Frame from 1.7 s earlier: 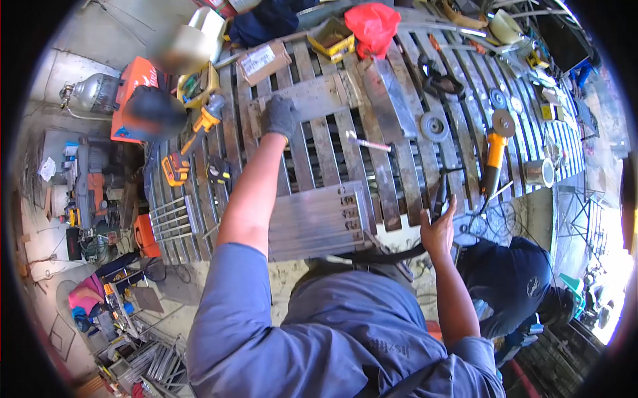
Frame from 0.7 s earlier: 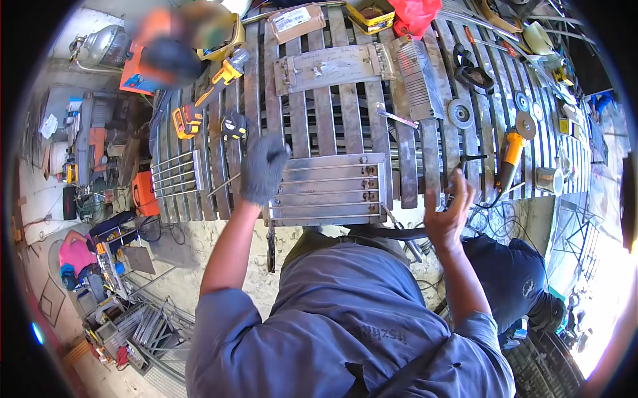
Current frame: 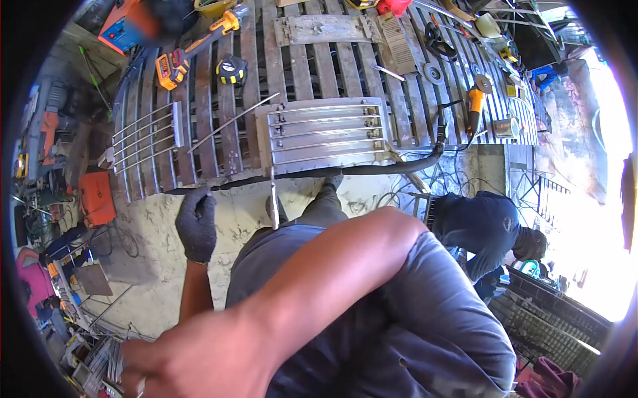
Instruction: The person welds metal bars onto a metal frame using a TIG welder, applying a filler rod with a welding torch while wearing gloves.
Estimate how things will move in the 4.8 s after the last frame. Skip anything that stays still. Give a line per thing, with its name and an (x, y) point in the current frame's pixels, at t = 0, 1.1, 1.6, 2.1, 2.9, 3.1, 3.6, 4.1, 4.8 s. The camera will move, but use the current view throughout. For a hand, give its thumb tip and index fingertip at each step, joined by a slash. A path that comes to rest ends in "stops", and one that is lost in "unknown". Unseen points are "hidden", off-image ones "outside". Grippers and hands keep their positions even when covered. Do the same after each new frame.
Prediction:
small metal piece: hidden (290, 155) (280, 143) stops
left hand: (208, 199)/(207, 191) (276, 162)/(267, 140) (262, 166)/(253, 147) (258, 168)/(250, 146) (261, 166)/(253, 145) (262, 166)/(253, 144) (262, 167)/(253, 146) (234, 131)/(231, 118) (231, 119)/(231, 115)

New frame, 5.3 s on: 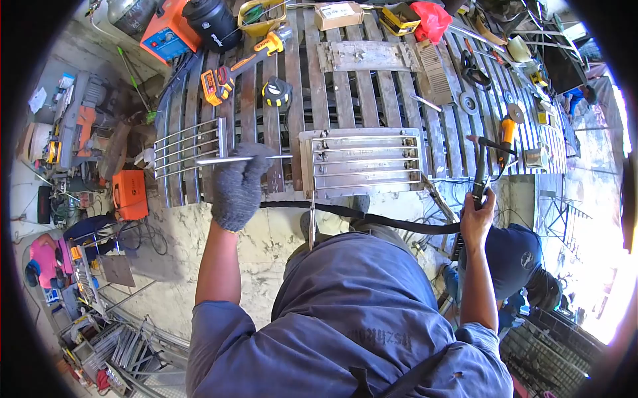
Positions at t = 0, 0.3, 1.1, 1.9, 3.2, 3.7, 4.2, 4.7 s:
black TIG welding torch: (480, 171) (443, 171) (412, 163) (361, 168) (346, 181) (345, 182) (347, 181) (352, 181)
thin steel filler rod: (245, 158) (285, 172) (312, 162) (320, 171) (310, 182) stops
left hand: (263, 154)/(267, 155) (299, 168)/(300, 161) (318, 164)/(323, 158) (325, 166)/(332, 161) (316, 176)/(324, 169) (317, 178)/(324, 171) (315, 179)/(324, 171) (314, 183)/(322, 175)
right hand: (469, 194)/(480, 190) (443, 202)/(457, 184) (418, 190)/(426, 165) (373, 197)/(376, 163) (357, 212)/(360, 182) (355, 211)/(356, 184) (356, 211)/(363, 183) (362, 212)/(369, 184)

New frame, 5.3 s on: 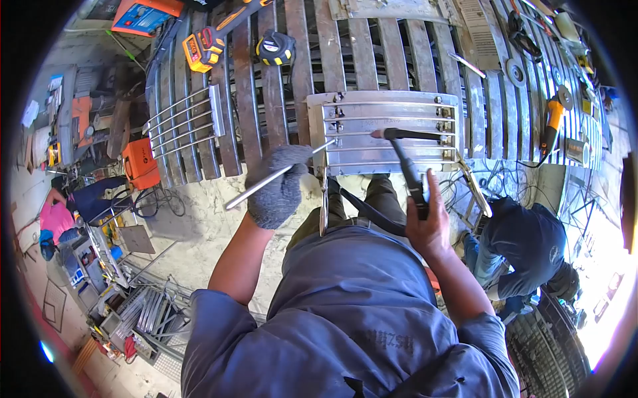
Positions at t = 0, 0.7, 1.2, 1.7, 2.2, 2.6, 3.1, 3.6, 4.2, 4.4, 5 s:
black TIG welding torch: (407, 167) (412, 177) (398, 172) (414, 166) (387, 164) (379, 164) (377, 162) (376, 163) (380, 163) (384, 161) (405, 174)
thin steel filler rod: (283, 170) (239, 133) (297, 146) (317, 132) (307, 146) (307, 155) (311, 162) (312, 162) (312, 162) (309, 164) (287, 146)
left hand: (298, 160)/(304, 152) (247, 135)/(249, 132) (312, 141)/(316, 141) (332, 132)/(339, 130) (324, 144)/(330, 143) (321, 150)/(327, 149) (325, 155)/(329, 156) (325, 154)/(330, 155) (324, 156)/(335, 150) (323, 159)/(334, 151) (303, 143)/(308, 141)
right hand: (411, 202)/(432, 169) (418, 210)/(436, 176) (403, 200)/(416, 167) (415, 194)/(429, 164) (392, 196)/(404, 162) (384, 194)/(395, 160) (383, 193)/(393, 160) (379, 195)/(390, 162) (382, 198)/(401, 164) (385, 196)/(407, 162) (406, 210)/(433, 177)

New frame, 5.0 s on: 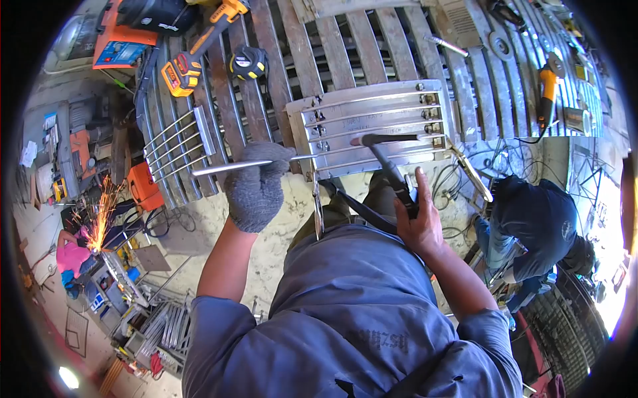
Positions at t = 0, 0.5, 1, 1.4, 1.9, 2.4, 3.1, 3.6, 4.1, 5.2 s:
black TIG welding torch: (390, 170) (447, 242) (542, 298) (555, 146) (514, 104) stops
thin steel filler rod: (262, 162) (270, 102) stops
small metal piece: hidden hidden hidden hidden hidden hidden hidden outside (458, 195) (325, 172)
left hand: (278, 157)/(281, 154) (269, 107)/(269, 103) (296, 150)/(292, 145) (277, 188)/(268, 187) (343, 211)/(333, 203) (388, 199)/(376, 190) (348, 4)/(337, 0) outside/(358, 1) (454, 200)/(445, 191) (318, 201)/(316, 181)
right hand: (397, 206)/(420, 169) (434, 270)/(478, 260) (518, 305)/(549, 315) (544, 168)/(568, 154) (508, 121)/(529, 107) (513, 125)/(535, 110) (543, 221)/(566, 196) (548, 222)/(571, 201) (469, 211)/(466, 192) (332, 170)/(325, 165)

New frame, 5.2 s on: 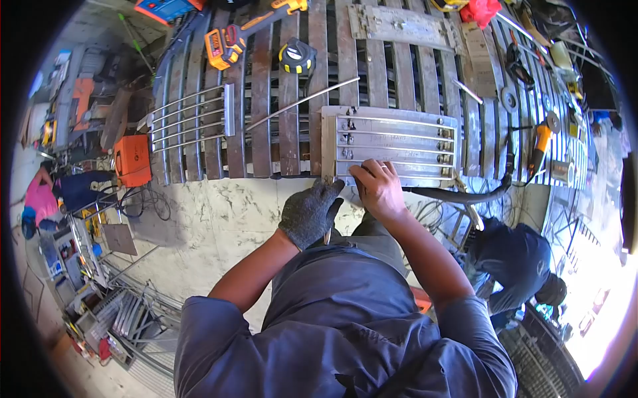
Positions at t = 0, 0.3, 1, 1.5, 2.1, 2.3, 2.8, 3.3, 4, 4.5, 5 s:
black TIG welding torch: (509, 154) (509, 154) (509, 154) (509, 154) (509, 154) (509, 154) (509, 154) (509, 154) (509, 154) (515, 155) (509, 195)
thin steel filler rod: (302, 100) (302, 100) (302, 100) (302, 100) (302, 100) (302, 100) (302, 100) (302, 100) (302, 100) (309, 89) (288, 189)
left hand: (340, 203)/(341, 184) (339, 192)/(342, 171) (337, 187)/(342, 170) (338, 187)/(342, 167) (338, 189)/(342, 167) (338, 190)/(342, 168) (339, 189)/(343, 167) (337, 190)/(341, 168) (304, 109)/(305, 90) (296, 96)/(297, 91) (314, 188)/(313, 184)
right hand: (358, 177)/(354, 170) (353, 177)/(349, 167) (357, 177)/(359, 167) (351, 187)/(354, 167) (351, 190)/(353, 168) (350, 191)/(352, 168) (350, 191)/(352, 168) (350, 191)/(355, 167) (514, 161)/(533, 157) (509, 166)/(525, 160) (496, 213)/(525, 197)

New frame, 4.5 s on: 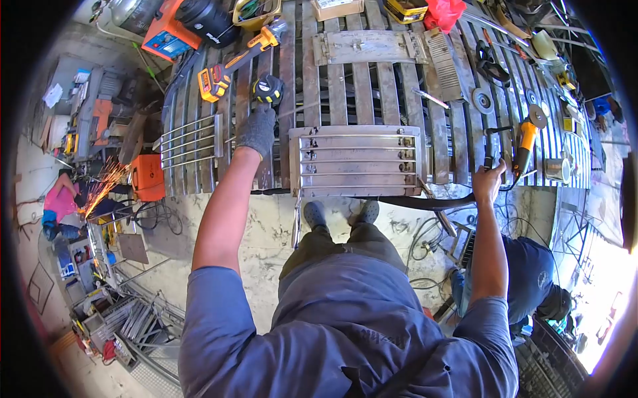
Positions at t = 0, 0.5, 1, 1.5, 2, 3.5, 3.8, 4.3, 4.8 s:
black TIG welding torch: (488, 155) (464, 191) (381, 208) (381, 205) (356, 201) hidden (337, 199) (339, 199) (352, 202)
thin steel filler rod: (278, 115) (239, 187) (277, 203) (281, 201) (285, 209) (281, 211) (281, 211) (280, 212) (275, 214)
left hand: (267, 122)/(268, 118) (250, 190)/(249, 187) (286, 200)/(290, 196) (289, 195)/(295, 194) (292, 200)/(298, 199) (296, 202)/(302, 200) stops
right hand: (484, 168)/(502, 160) (454, 215)/(486, 193) (381, 239)/(400, 210) (382, 236)/(400, 208) (360, 229)/(374, 201) unknown

